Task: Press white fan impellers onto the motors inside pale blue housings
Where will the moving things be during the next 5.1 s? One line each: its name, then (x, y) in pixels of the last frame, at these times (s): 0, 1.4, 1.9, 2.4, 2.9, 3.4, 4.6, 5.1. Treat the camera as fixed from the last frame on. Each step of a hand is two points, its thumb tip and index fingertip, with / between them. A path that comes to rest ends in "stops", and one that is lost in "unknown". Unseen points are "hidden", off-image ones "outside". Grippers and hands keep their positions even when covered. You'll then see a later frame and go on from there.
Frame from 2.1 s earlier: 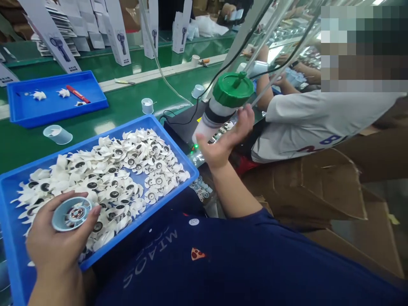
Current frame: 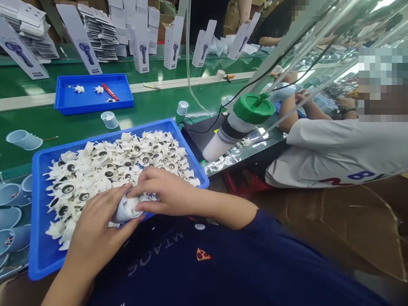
white dispenser with green cap: (236, 126) (205, 137) (224, 128) (179, 101) (223, 100) (245, 100) (233, 122) (233, 122)
pale blue fan housing: (126, 208) (116, 119) stops
pale blue fan housing: hidden hidden outside (147, 218) (146, 219) (96, 191) (69, 193) (116, 204)
white fan impeller: hidden hidden hidden hidden hidden hidden (143, 144) (139, 186)
left hand: (138, 212)/(132, 186) (62, 114)/(52, 101) outside (164, 217)/(151, 200) (164, 217)/(149, 209) (115, 192)/(98, 171) (94, 184)/(75, 176) (131, 210)/(117, 185)
right hand: (131, 210)/(129, 199) (198, 155)/(210, 131) (215, 137)/(221, 121) (184, 127)/(131, 133) unknown

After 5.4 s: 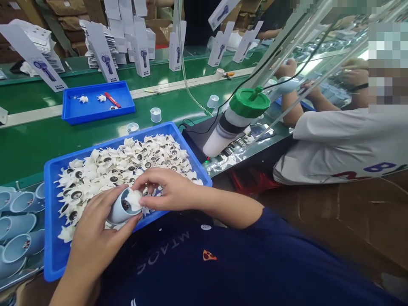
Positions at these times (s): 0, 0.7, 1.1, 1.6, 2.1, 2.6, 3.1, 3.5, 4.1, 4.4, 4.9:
white dispenser with green cap: (233, 122) (233, 122) (233, 122) (228, 129) (203, 102) (178, 126) (184, 110) (212, 117) (229, 122) stops
pale blue fan housing: (124, 207) (65, 132) (104, 134) stops
pale blue fan housing: hidden hidden hidden outside (151, 223) (154, 223) (151, 215) (69, 196) (79, 199) (82, 199) (76, 202)
left hand: (136, 209)/(128, 186) (87, 132)/(79, 131) (58, 171)/(52, 168) (4, 192)/outside (162, 219)/(150, 191) (166, 217)/(153, 204) (163, 219)/(151, 194) (91, 190)/(66, 175) (101, 191)/(84, 182) (106, 191)/(91, 182) (101, 191)/(86, 183)
right hand: (134, 207)/(131, 194) (170, 195)/(164, 194) (222, 152)/(230, 139) (210, 141)/(221, 126) (206, 90)/(139, 126) unknown

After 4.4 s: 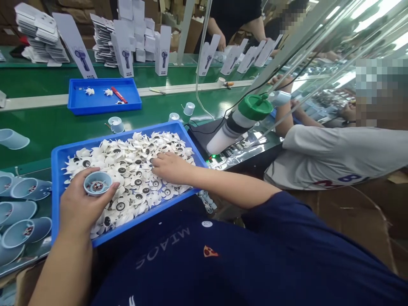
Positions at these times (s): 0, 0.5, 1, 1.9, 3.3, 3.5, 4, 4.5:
white dispenser with green cap: (237, 123) (237, 123) (237, 123) (237, 123) (221, 87) (221, 98) (221, 89) (241, 132)
pale blue fan housing: (98, 184) (94, 184) (96, 188) (67, 130) (76, 122) stops
pale blue fan housing: hidden hidden hidden hidden (208, 215) (208, 211) (220, 203) (55, 198)
left hand: (116, 180)/(99, 171) (111, 179)/(95, 171) (107, 190)/(89, 170) (78, 126)/(66, 119) (181, 211)/(160, 197) (181, 210)/(161, 197) (189, 215)/(168, 193) (69, 191)/(45, 185)
right hand: (161, 170)/(160, 174) (158, 169)/(155, 171) (151, 177)/(143, 174) (163, 188)/(158, 185) unknown

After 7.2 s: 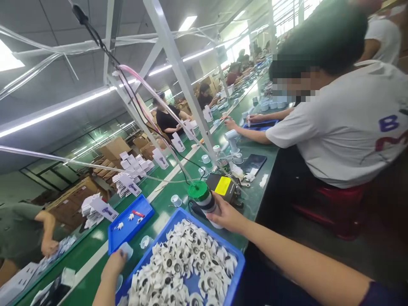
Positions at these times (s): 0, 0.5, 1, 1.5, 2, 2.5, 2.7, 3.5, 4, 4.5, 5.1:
white dispenser with green cap: (206, 202) (181, 199) (149, 245) (156, 247) (169, 217) (202, 206) stops
white fan impeller: hidden hidden hidden hidden hidden hidden hidden hidden outside outside (180, 303)
right hand: (205, 215)/(204, 191) (183, 210)/(174, 215) (137, 289)/(146, 261) (141, 276)/(151, 261) (170, 235)/(169, 230) (194, 263)/(190, 242) (191, 303)/outside outside outside (176, 305)/(172, 304) (183, 295)/(175, 301)

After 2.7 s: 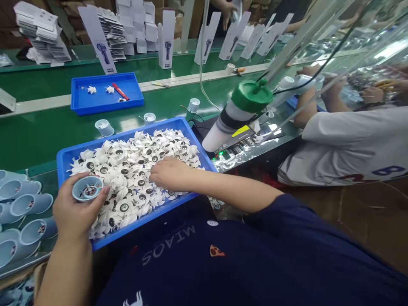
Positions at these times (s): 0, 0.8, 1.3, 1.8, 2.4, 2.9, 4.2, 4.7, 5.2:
pale blue fan housing: (88, 189) (95, 190) (106, 197) (140, 203) (148, 202) (151, 197) (164, 193) (214, 169) (173, 176)
white fan impeller: hidden hidden (153, 186) (162, 184) (171, 182) (151, 194) (164, 193) hidden hidden
left hand: (107, 184)/(88, 174) (111, 187)/(96, 176) (122, 201)/(109, 180) (148, 207)/(140, 182) (153, 205)/(151, 173) (154, 198)/(152, 175) (162, 200)/(160, 167) unknown
right hand: (158, 180)/(156, 181) (167, 187)/(161, 188) (155, 184)/(148, 181) (175, 184)/(156, 178) (184, 180)/(160, 177) (150, 197)/(145, 192) (164, 165)/(139, 174) (211, 180)/(200, 173) (179, 161)/(164, 153)

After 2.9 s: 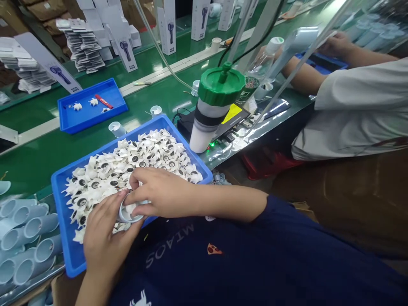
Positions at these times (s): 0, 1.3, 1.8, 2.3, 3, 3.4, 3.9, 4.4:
white dispenser with green cap: (212, 109) (212, 109) (212, 109) (212, 109) (212, 109) (209, 112) (189, 92) (83, 155)
pale blue fan housing: (131, 210) (141, 206) (199, 167) (150, 186) (119, 216) (111, 212) (136, 215) (139, 228)
white fan impeller: (132, 207) (141, 206) hidden hidden hidden hidden hidden hidden
right hand: (129, 210)/(127, 205) (131, 179)/(117, 189) (197, 180)/(185, 173) (149, 171)/(140, 163) (208, 140)/(246, 97) (193, 133)/(207, 100) (205, 117)/(146, 104) (69, 202)/(92, 174)

